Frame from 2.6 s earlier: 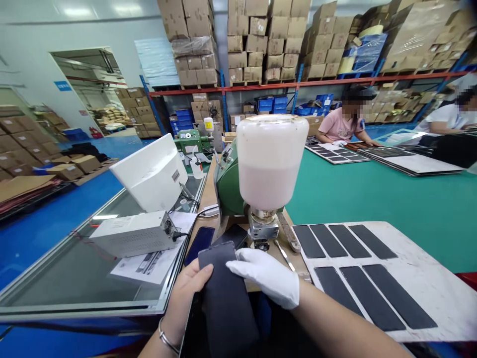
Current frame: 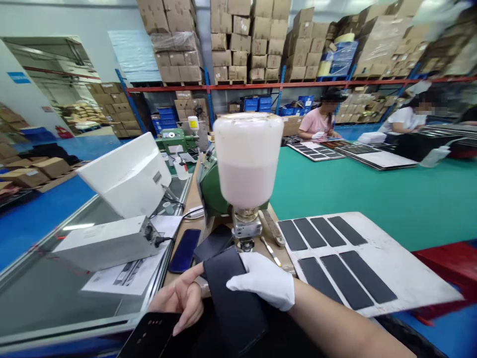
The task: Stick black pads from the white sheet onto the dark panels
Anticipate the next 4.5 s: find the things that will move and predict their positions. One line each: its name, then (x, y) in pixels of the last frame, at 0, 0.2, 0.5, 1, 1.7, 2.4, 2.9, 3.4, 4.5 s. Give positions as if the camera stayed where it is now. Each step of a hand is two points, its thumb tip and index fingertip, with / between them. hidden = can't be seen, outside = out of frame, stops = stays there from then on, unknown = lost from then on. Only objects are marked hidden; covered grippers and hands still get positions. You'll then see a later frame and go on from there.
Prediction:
dark rectangular panel: (235, 301) (308, 259) (397, 263) (395, 269) stops
dark rectangular panel: (149, 336) (194, 309) (212, 307) (240, 303) (288, 246) (216, 276) (277, 278) (213, 300) (216, 261)
left hand: (179, 283)/(209, 262) (211, 278)/(235, 264) (232, 283)/(250, 273) (253, 264)/(251, 259) (270, 257)/(271, 254) (203, 283)/(203, 272) (265, 246)/(268, 249) (205, 266)/(210, 260) (190, 258)/(191, 263)
right hand: (229, 289)/(221, 277) (308, 259)/(301, 247) (389, 255)/(382, 237) (297, 267)/(287, 249) (300, 239)/(305, 251) (239, 273)/(227, 273) (283, 249)/(267, 243) (215, 260)/(219, 271) (233, 254)/(226, 256)

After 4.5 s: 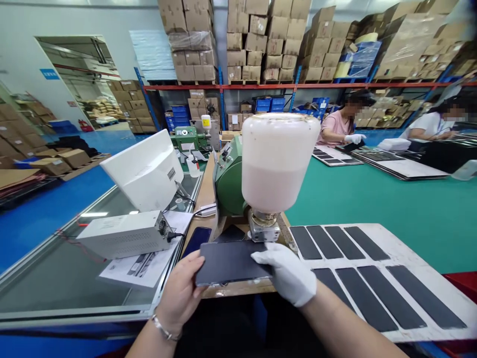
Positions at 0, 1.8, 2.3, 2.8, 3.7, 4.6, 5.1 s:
dark rectangular panel: (233, 263) (333, 250) (395, 234) (397, 243) stops
dark rectangular panel: (230, 235) (230, 235) (230, 235) (233, 249) (261, 291) (211, 281) (296, 288)
left hand: (208, 257)/(209, 262) (227, 258)/(237, 257) unknown
right hand: (252, 257)/(244, 259) (331, 247)/(323, 232) (385, 218)/(402, 208) (320, 259)/(317, 253) (287, 283)/(275, 303) (234, 276)/(220, 282) (314, 260)/(288, 258)

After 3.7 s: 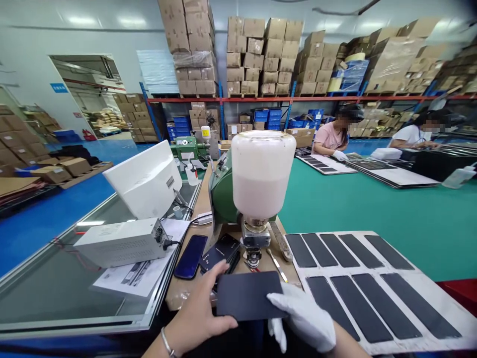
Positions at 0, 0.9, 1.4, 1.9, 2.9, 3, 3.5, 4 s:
dark rectangular panel: (250, 295) (202, 284) (282, 292) (218, 309) (264, 262) (239, 263) (214, 301) (288, 290)
left hand: (234, 324)/(229, 270) (188, 294)/(188, 288) (277, 263)/(283, 261) (207, 275)/(211, 261) (242, 258)/(245, 263) (214, 259)/(218, 267) (193, 290)/(202, 292) (253, 257)/(269, 256)
right hand: (276, 288)/(265, 308) (224, 280)/(211, 287) (300, 264)/(278, 264) (227, 266)/(215, 271) (283, 258)/(279, 257) (257, 260)/(253, 258) (233, 287)/(234, 277) (281, 271)/(273, 263)

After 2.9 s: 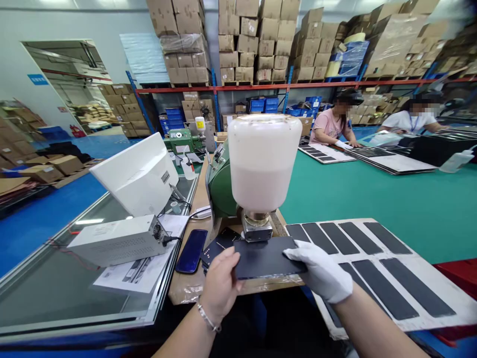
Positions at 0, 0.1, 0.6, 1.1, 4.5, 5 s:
dark rectangular panel: (267, 258) (241, 261) (216, 301) (292, 285) hidden hidden
left hand: (243, 254)/(247, 259) (214, 256)/(218, 264) (193, 291)/(203, 291) (254, 252)/(271, 250) (270, 256)/(270, 254) (251, 316)/(255, 312)
right hand: (286, 251)/(281, 251) (259, 255)/(255, 254) (235, 284)/(236, 273) (284, 265)/(275, 257) (306, 199)/(305, 198) (274, 252)/(278, 251)

